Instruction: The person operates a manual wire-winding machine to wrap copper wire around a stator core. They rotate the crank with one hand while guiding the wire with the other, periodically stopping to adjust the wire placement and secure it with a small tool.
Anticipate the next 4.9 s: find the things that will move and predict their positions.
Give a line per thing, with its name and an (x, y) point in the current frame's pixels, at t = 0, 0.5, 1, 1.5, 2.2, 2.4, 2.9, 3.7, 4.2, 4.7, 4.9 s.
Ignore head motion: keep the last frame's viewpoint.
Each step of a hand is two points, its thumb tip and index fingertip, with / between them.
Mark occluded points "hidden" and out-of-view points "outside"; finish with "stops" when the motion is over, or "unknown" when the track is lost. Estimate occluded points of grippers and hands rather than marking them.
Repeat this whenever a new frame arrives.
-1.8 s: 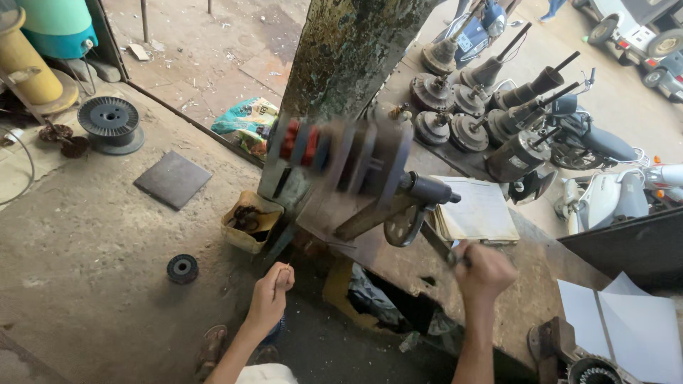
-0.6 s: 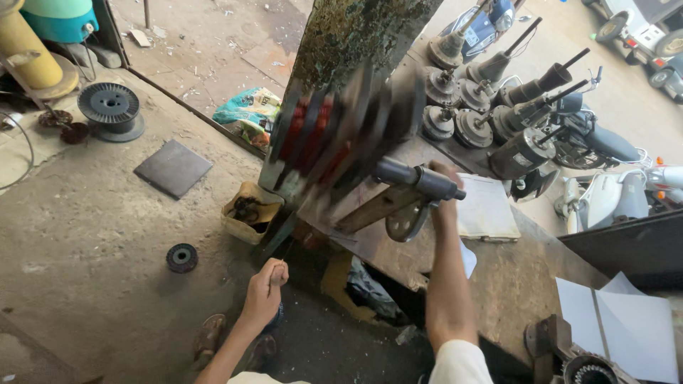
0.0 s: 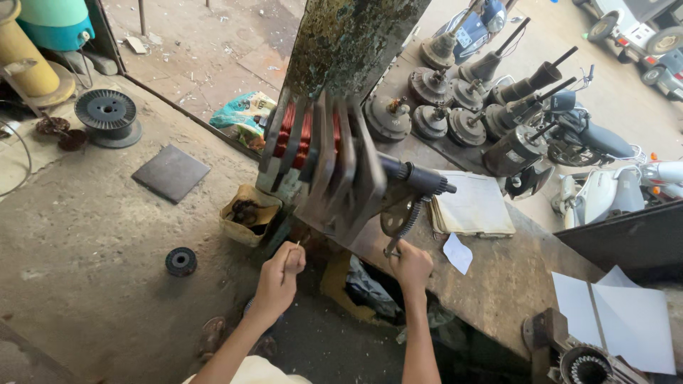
metal crank handle: (393, 252) (389, 243) (389, 246) (388, 245) (391, 246) (390, 244) (388, 238) (407, 245) (384, 241) (369, 244) (380, 259)
stepped coil former with copper windings: (326, 158) (313, 143) (311, 144) (312, 143) (319, 145) (315, 141) (316, 134) (309, 146) (328, 127) (330, 116) (339, 129)
thin white wire guide sleeve: (298, 244) (295, 243) (292, 242) (289, 240) (286, 247) (286, 249) (278, 264) (282, 285) (282, 336) (271, 326) (272, 334)
copper wire strand: hidden hidden hidden hidden hidden hidden hidden (286, 264) (294, 297) (287, 271) (291, 279)
left hand: (298, 249)/(299, 259) (289, 242)/(291, 251) (287, 236)/(294, 240) (286, 244)/(296, 247) (284, 256)/(291, 257) (285, 257)/(291, 261) (276, 272)/(281, 276) (280, 300)/(281, 296) (272, 366)/(276, 365) (267, 357)/(269, 351) (266, 360)/(261, 354)
right hand: (391, 245)/(399, 248) (388, 243)/(396, 246) (389, 243)/(392, 245) (390, 243)/(393, 242) (390, 246)/(397, 250) (391, 244)/(397, 244) (388, 237)/(393, 241) (339, 251)/(349, 225) (286, 268)/(285, 263) (301, 180)/(295, 176) (317, 142)/(314, 144)

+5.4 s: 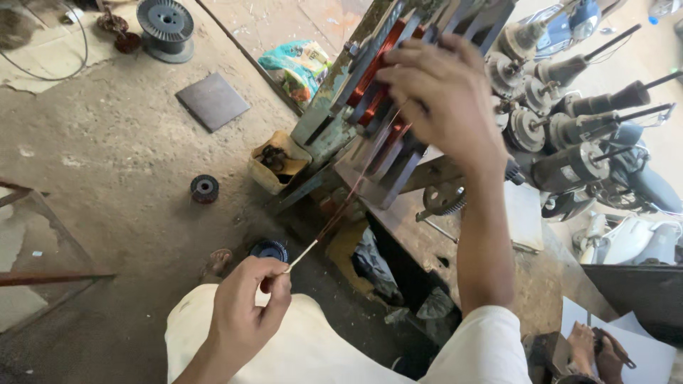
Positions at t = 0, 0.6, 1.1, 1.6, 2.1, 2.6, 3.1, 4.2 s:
thin white wire guide sleeve: (302, 255) (294, 200) (293, 209) (294, 213) (307, 211) (294, 208) (294, 211) (305, 225)
copper wire strand: (341, 208) (388, 151) (386, 160) (384, 168) (384, 164) (385, 166) (278, 221) (333, 198)
left hand: (286, 278)/(278, 269) (291, 209)/(289, 197) (285, 220)/(281, 212) (298, 228)/(294, 204) (296, 215)/(307, 211) (268, 222)/(276, 218) (265, 231)/(272, 225) (275, 248)/(279, 240)
right hand: (390, 92)/(383, 77) (304, 213)/(300, 200) (309, 212)/(302, 198) (309, 219)/(306, 201) (328, 220)/(319, 203) (315, 214)/(311, 200) (314, 218)/(308, 202) (295, 255)/(292, 250)

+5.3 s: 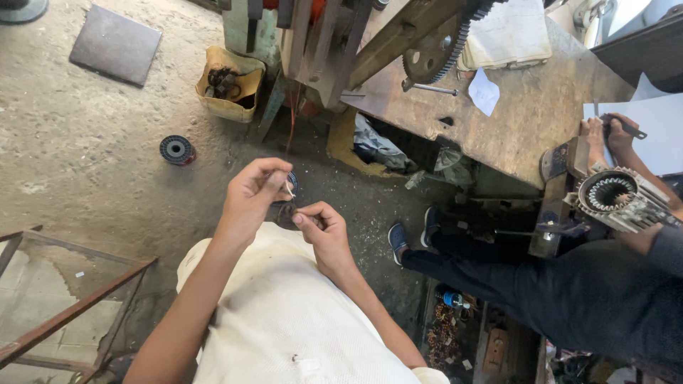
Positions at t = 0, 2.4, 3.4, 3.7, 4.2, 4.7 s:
metal crank handle: (429, 89) (429, 89) (429, 89) (438, 103) (430, 109) (426, 110)
stepped coil former with copper windings: (315, 37) (301, 35) outside outside outside outside
thin white wire guide sleeve: (290, 192) (310, 205) (300, 209) hidden hidden hidden
copper wire strand: (291, 133) (306, 141) (307, 154) (317, 158) stops
left hand: (283, 174)/(288, 166) outside (304, 218)/(314, 206) (312, 215)/(317, 211) (311, 200)/(317, 198) (314, 207)/(318, 203)
right hand: (298, 218)/(301, 218) (308, 242)/(310, 239) (473, 109)/(484, 82) (433, 105)/(436, 103) (422, 108)/(433, 108) (426, 117)/(436, 119)

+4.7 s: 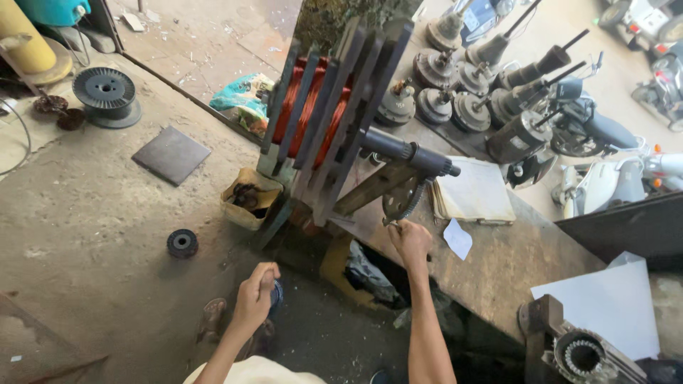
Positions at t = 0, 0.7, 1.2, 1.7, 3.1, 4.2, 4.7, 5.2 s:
metal crank handle: (393, 223) (396, 229) (443, 247) (447, 148) (452, 143) (454, 251) (451, 139) (400, 237)
stepped coil former with copper windings: (331, 117) (321, 118) (335, 113) (330, 126) (333, 126) (328, 131) (328, 124) (345, 104)
left hand: (273, 271)/(279, 272) (255, 308)/(260, 310) (272, 274)/(277, 281) (274, 276)/(279, 282) (274, 269)/(279, 275) (281, 258)/(285, 263) (269, 270)/(273, 273) (266, 266)/(272, 271)
right hand: (390, 226)/(399, 230) (392, 227)/(399, 233) (445, 240)/(447, 248) (450, 153)/(450, 150) (453, 148)/(457, 143) (462, 227)/(464, 249) (452, 144)/(456, 145) (400, 235)/(405, 236)

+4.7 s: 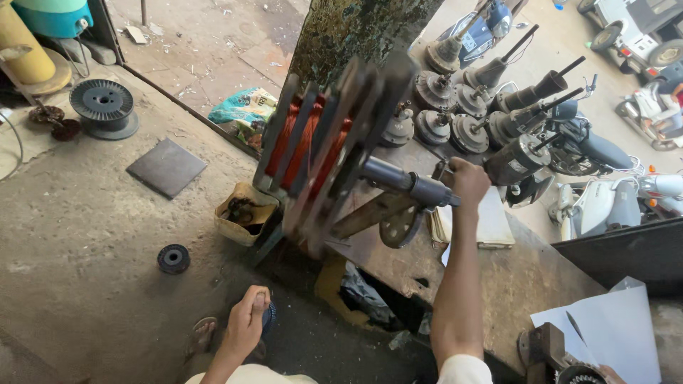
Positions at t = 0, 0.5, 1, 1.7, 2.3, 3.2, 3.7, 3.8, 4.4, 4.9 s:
metal crank handle: (446, 167) (395, 262) (464, 186) (418, 279) (432, 213) (397, 272) (393, 269) (391, 269) (391, 269) (408, 278)
stepped coil former with copper windings: (326, 149) (343, 132) (326, 146) (336, 151) (326, 154) (325, 137) (309, 151) (305, 155) (305, 155) (294, 156)
thin white wire guide sleeve: hidden hidden hidden hidden hidden (285, 252) (283, 245) (282, 245) (284, 242) (268, 264)
copper wire strand: hidden hidden hidden hidden hidden (294, 217) (293, 210) (291, 211) (293, 210) (278, 241)
left hand: (262, 296)/(266, 300) (259, 293)/(264, 297) (263, 301)/(267, 306) (268, 288)/(272, 295) (264, 300)/(268, 306) (282, 259)/(288, 271) (278, 248)/(285, 260) (278, 248)/(284, 259) (279, 246)/(292, 249) (264, 273)/(278, 283)
right hand: (446, 171)/(451, 172) (396, 261)/(400, 261) (468, 175)/(471, 183) (424, 274)/(429, 278) (420, 181)/(424, 177) (397, 264)/(405, 274) (395, 264)/(402, 272) (394, 263)/(401, 271) (393, 270)/(398, 251) (298, 171)/(302, 134)

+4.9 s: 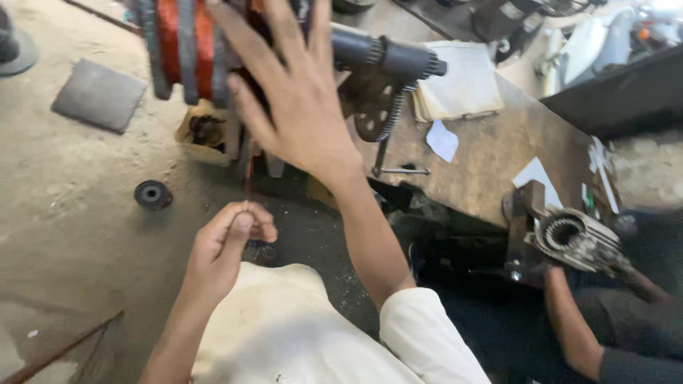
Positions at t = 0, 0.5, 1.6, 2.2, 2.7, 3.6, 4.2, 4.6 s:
stepped coil former with copper windings: (235, 59) (248, 59) (262, 15) (267, 13) (265, 23) (265, 33) (263, 41) (264, 42)
thin white wire guide sleeve: (246, 205) (255, 193) (246, 179) (243, 177) (242, 162) (253, 155) stops
copper wire strand: (250, 176) (266, 168) (255, 153) (254, 143) (256, 137) (252, 111) (232, 202) (234, 197)
left hand: (244, 216)/(264, 221) (257, 203)/(258, 200) (236, 202)/(240, 194) (228, 207)/(221, 183) (231, 187)/(233, 165) (242, 184)/(236, 164) (231, 235)/(243, 223) (232, 238)/(237, 217)
right hand: (242, 81)/(227, 20) (263, 93)/(254, 46) (261, 122)/(249, 118) (263, 128)/(251, 119) (269, 132)/(251, 121) (261, 133)/(251, 125) (260, 128)/(248, 112) (265, 125)/(253, 114)

